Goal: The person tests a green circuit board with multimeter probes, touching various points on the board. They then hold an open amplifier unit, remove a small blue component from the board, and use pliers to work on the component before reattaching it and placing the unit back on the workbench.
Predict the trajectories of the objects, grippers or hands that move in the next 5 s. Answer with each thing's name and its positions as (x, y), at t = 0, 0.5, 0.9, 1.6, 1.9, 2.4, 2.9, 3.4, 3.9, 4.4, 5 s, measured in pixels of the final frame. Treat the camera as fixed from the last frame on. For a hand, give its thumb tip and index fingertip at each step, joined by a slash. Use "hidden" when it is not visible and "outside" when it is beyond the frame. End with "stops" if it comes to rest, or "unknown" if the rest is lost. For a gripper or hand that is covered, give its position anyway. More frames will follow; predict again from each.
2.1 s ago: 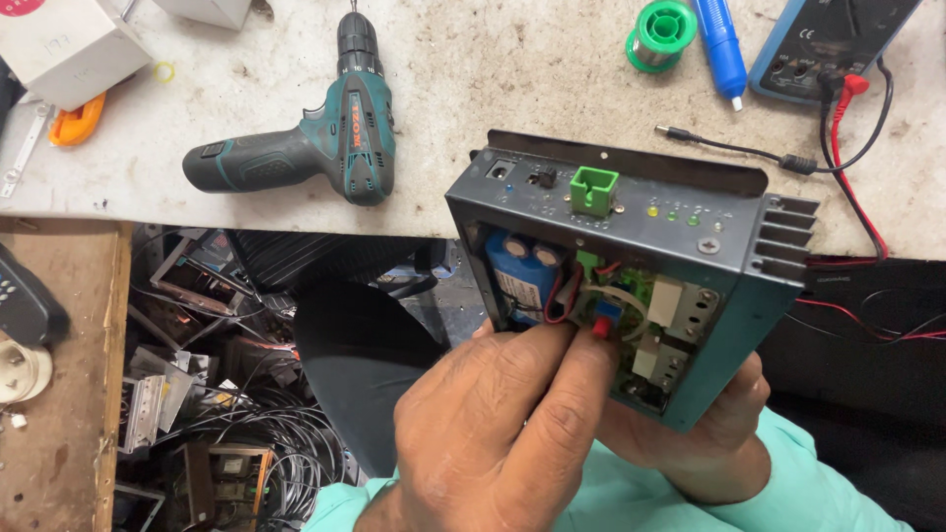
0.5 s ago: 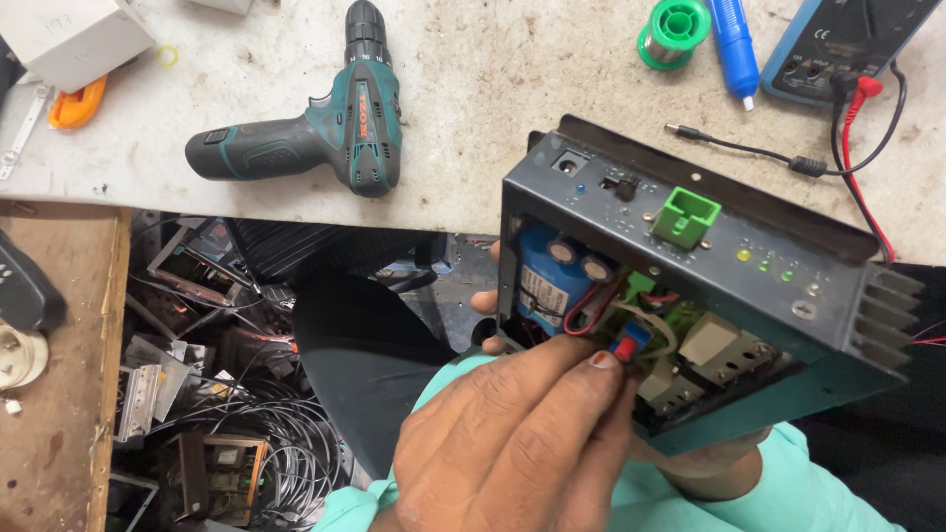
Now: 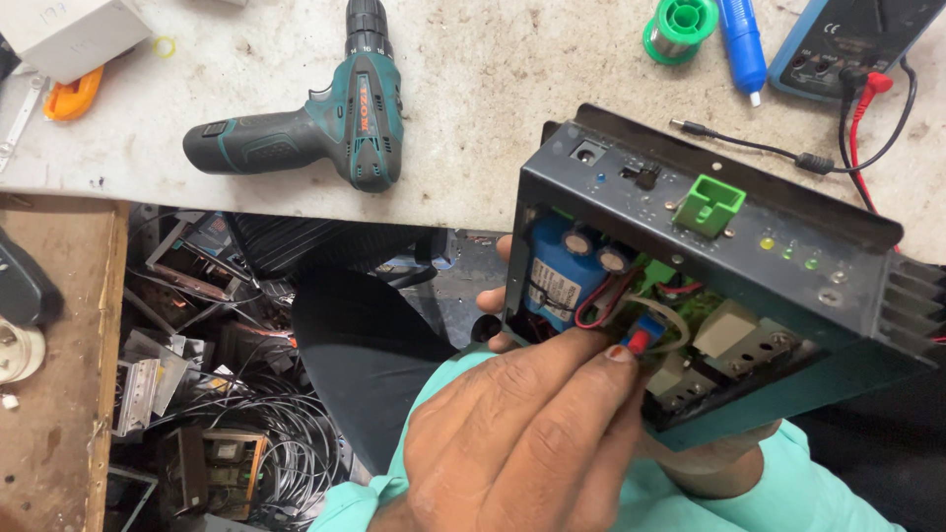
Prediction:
open dark metal amplifier unit: (702, 281) (671, 254) (541, 274) (558, 272) (563, 269) (563, 273) (568, 274) (596, 296) (671, 321) (688, 356) (681, 356)
small blue potentiometer component: hidden (612, 352) (562, 333) (586, 345) (591, 342) (594, 350) (596, 351) (587, 348) (634, 334) hidden hidden
left hand: (634, 374)/(620, 351) (607, 370)/(579, 365) (556, 344)/(531, 339) (583, 359)/(558, 355) (591, 353)/(566, 348) (594, 359)/(570, 354) (593, 361)/(570, 357) (576, 358)/(556, 345) (623, 359)/(620, 323) (633, 382)/(632, 345) (614, 399)/(627, 354)
right hand: (757, 401)/(726, 329) (754, 368)/(667, 283) (662, 335)/(681, 240) (596, 360)/(621, 332) (599, 359)/(629, 332) (595, 361)/(627, 342) (594, 357)/(633, 341) (726, 298)/(614, 253) (723, 256)/(619, 221) (733, 304)/(667, 251) (733, 313)/(662, 247)

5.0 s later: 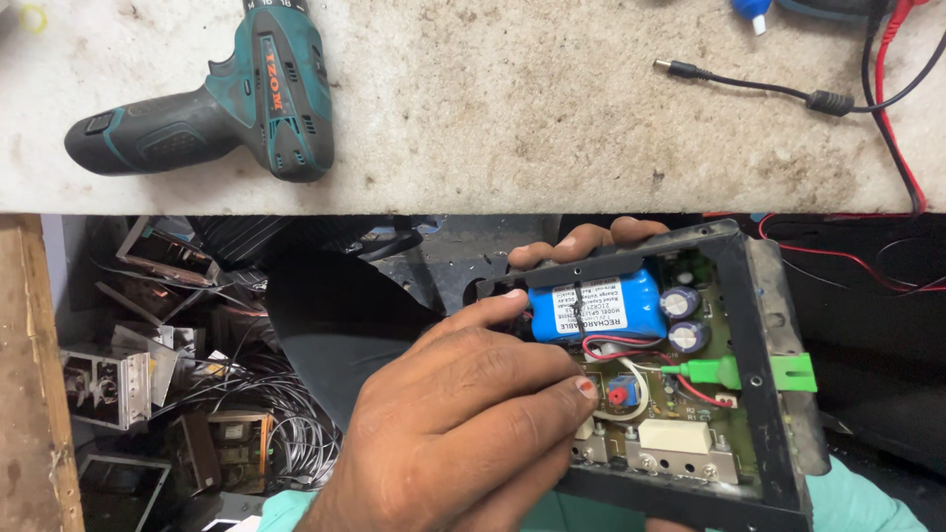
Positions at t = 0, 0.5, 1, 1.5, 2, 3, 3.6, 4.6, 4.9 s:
open dark metal amplifier unit: (662, 369) (665, 370) (669, 371) (657, 356) (631, 370) (622, 378) (607, 393) (580, 360) (585, 285)
small blue potentiometer component: hidden hidden hidden hidden hidden (619, 401) (609, 419) (579, 392) (576, 303)
left hand: (573, 449)/(584, 403) (577, 445)/(584, 410) (588, 449)/(594, 412) (556, 427)/(613, 389) (578, 455)/(613, 393) (602, 468)/(617, 438) (582, 477)/(616, 462) (565, 514)/(543, 413) (522, 355)/(532, 360)
right hand: (725, 315)/(637, 235) (708, 303)/(617, 229) (702, 292)/(614, 233) (825, 375)/(677, 244) (854, 405)/(704, 292) (872, 415)/(699, 315) (848, 410)/(660, 335) (795, 348)/(608, 295) (806, 336)/(590, 224)

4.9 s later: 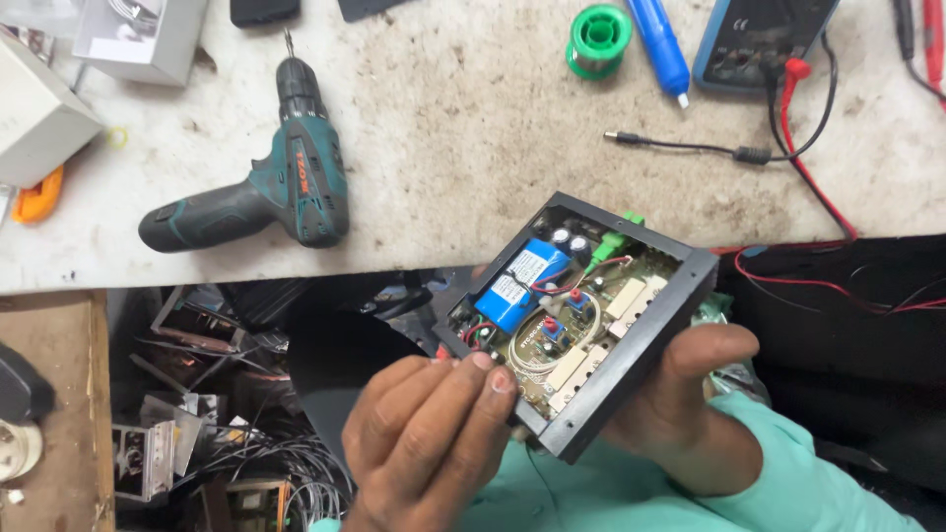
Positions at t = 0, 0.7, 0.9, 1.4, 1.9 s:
open dark metal amplifier unit: (573, 322) (521, 180) (507, 172) (503, 171) (467, 186)
left hand: (506, 371)/(507, 368) (448, 204)/(431, 173) (442, 182)/(428, 165) (441, 170)/(400, 153) (381, 302)/(353, 268)
right hand: (734, 340)/(562, 265) (598, 194)/(591, 140) (581, 178)/(587, 109) (574, 172)/(585, 103) outside

